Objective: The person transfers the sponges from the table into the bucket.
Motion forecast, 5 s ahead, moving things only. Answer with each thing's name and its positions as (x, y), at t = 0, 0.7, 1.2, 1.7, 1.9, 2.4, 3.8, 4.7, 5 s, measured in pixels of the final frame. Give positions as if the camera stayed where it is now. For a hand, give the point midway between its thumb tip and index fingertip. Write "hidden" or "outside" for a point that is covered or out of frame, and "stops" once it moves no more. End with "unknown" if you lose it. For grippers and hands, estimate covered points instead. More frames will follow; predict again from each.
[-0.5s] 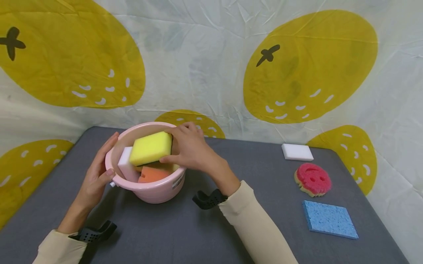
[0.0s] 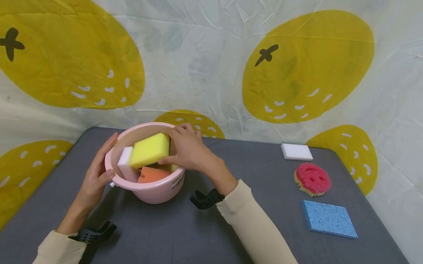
yellow sponge with green scouring side: (150, 150) (157, 155) stops
right hand: (163, 146) (165, 147) (170, 143) (191, 142) (200, 145) (227, 152) (310, 183) (346, 208) (346, 215)

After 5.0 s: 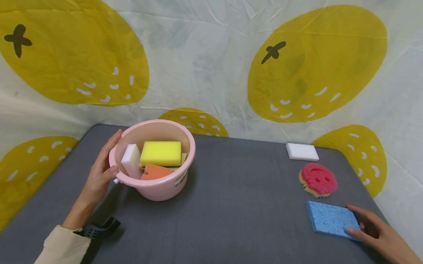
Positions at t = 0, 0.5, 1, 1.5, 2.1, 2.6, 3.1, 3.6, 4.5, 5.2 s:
blue rectangular sponge: (334, 221) (334, 222) (333, 222) (332, 221) (324, 215) (316, 209) (294, 189) (268, 165) (215, 143) (184, 143)
right hand: (353, 217) (354, 225) (349, 223) (348, 225) (343, 221) (333, 211) (314, 193) (288, 171) (235, 144) (203, 143)

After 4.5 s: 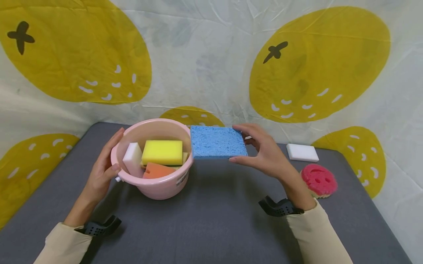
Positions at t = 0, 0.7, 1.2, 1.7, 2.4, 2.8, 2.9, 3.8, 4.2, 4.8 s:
blue rectangular sponge: (218, 142) (187, 142) (169, 141) (162, 143) (163, 145) (160, 147) stops
right hand: (237, 144) (205, 142) (188, 139) (180, 141) (178, 142) (175, 143) (176, 144) (173, 149) stops

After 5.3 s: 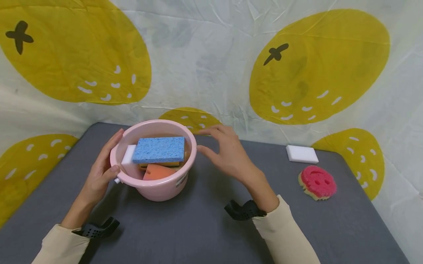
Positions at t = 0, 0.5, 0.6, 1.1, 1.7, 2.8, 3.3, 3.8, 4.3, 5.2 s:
round pink smiley sponge: (318, 182) (318, 182) (318, 182) (318, 182) (318, 182) (318, 182) (314, 180) (314, 179) (314, 176) (289, 166)
right hand: (203, 142) (250, 148) (255, 150) (294, 163) (336, 174) (340, 186) (333, 185) (332, 185) (333, 182) (310, 173)

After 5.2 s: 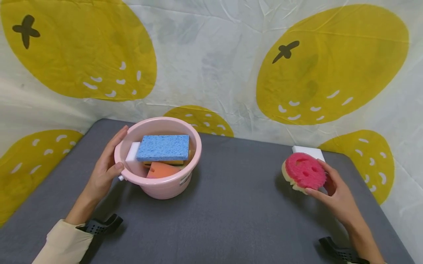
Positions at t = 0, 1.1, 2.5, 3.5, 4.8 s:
round pink smiley sponge: (305, 172) (236, 150) (156, 150) (143, 148) (144, 148)
right hand: (317, 176) (249, 153) (165, 150) (156, 146) (157, 145)

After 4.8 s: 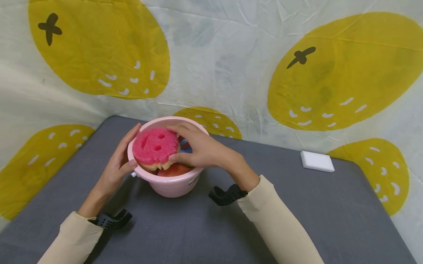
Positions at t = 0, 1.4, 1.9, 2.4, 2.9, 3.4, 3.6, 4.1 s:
round pink smiley sponge: (156, 147) (161, 155) stops
right hand: (170, 145) (177, 155) (205, 142) (254, 143) (308, 148) (329, 154) (334, 157) (337, 164)

